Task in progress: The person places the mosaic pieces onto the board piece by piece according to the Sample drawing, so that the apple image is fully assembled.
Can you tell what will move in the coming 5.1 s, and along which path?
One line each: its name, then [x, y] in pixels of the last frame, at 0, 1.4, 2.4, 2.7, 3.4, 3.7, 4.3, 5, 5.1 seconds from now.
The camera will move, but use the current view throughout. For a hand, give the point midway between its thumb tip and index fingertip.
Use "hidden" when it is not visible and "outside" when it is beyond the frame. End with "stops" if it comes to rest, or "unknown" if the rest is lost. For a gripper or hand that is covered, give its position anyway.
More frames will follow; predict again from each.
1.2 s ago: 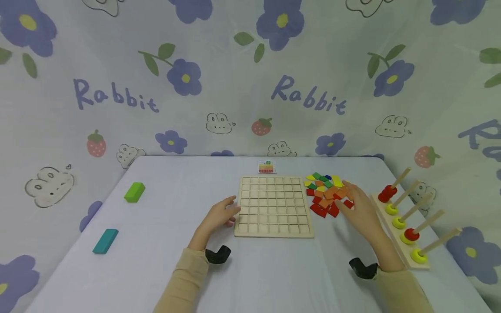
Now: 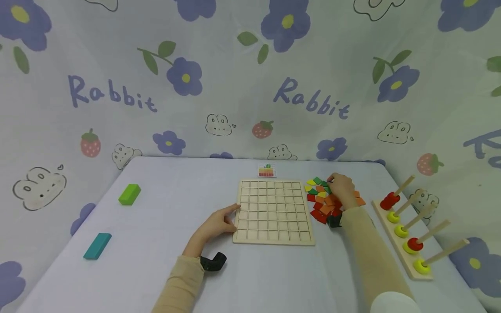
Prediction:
green rounded mosaic piece: [323, 183] [323, 183] [323, 183] [323, 183] hidden hidden [325, 184] [294, 175] [286, 176]
right hand: [327, 183] [259, 186] [257, 192] [258, 190] [301, 178] [317, 179] [325, 184] [292, 172] [286, 173]

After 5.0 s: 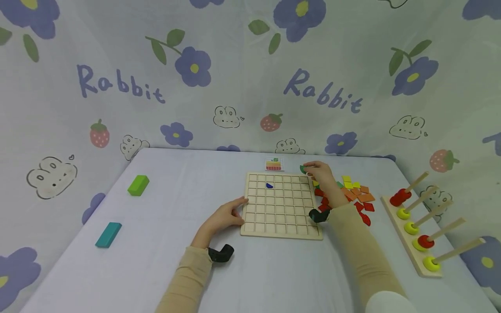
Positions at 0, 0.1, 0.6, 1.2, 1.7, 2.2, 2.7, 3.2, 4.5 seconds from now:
green rounded mosaic piece: [303, 170] [295, 171] [279, 175] [279, 179] stops
green square mosaic piece: [326, 175] [326, 175] [326, 175] [326, 175] [326, 175] [326, 175] [326, 175] [326, 175] [292, 175]
right hand: [301, 167] [294, 168] [277, 173] [276, 176] [274, 178] [278, 176] [305, 165] [327, 172] [288, 173]

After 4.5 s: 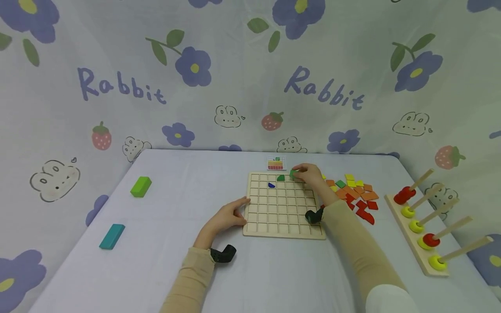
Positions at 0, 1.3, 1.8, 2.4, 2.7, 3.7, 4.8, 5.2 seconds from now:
green rounded mosaic piece: [323, 186] [323, 186] [325, 184] [321, 181] [314, 178] [289, 183] stops
right hand: [290, 172] [319, 173] [320, 185] [321, 182] [312, 175] [287, 180] [290, 179] [308, 176]

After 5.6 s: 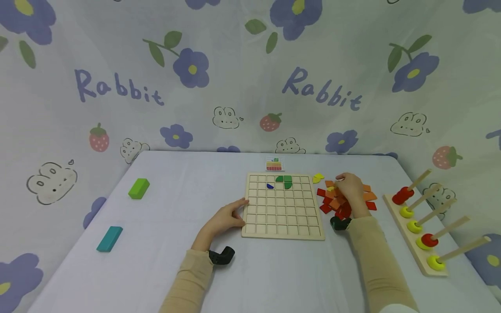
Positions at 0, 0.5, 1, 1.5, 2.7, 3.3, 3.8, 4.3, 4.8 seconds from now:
green square mosaic piece: [338, 183] [336, 182] [319, 172] [286, 180] [280, 185] stops
yellow mosaic piece: [316, 181] [316, 181] [316, 181] [316, 181] [316, 181] [316, 181] [316, 181] [310, 174] [266, 181]
right hand: [334, 182] [338, 184] [314, 170] [283, 178] [277, 182] [304, 175] [312, 180] [302, 175] [260, 179]

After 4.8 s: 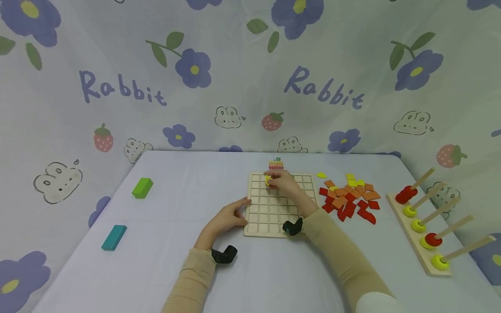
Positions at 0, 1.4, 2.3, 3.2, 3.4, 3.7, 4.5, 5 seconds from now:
yellow mosaic piece: [268, 180] [255, 192] stops
yellow mosaic piece: [352, 183] [352, 183] [352, 183] [351, 181] [334, 175] [290, 178] [264, 191] [264, 191]
right hand: [262, 178] [261, 182] [351, 177] [350, 183] [335, 177] [290, 178] [261, 191] [265, 185]

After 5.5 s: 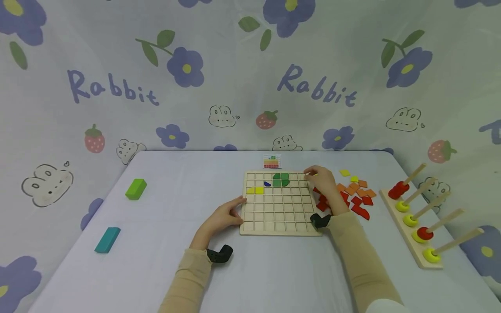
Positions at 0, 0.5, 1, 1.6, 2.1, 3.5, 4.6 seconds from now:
yellow mosaic piece: [328, 186] [329, 186] [329, 185] [289, 174] [270, 187] stops
right hand: [302, 176] [328, 184] [327, 186] [285, 172] [266, 188] [308, 170] [351, 179]

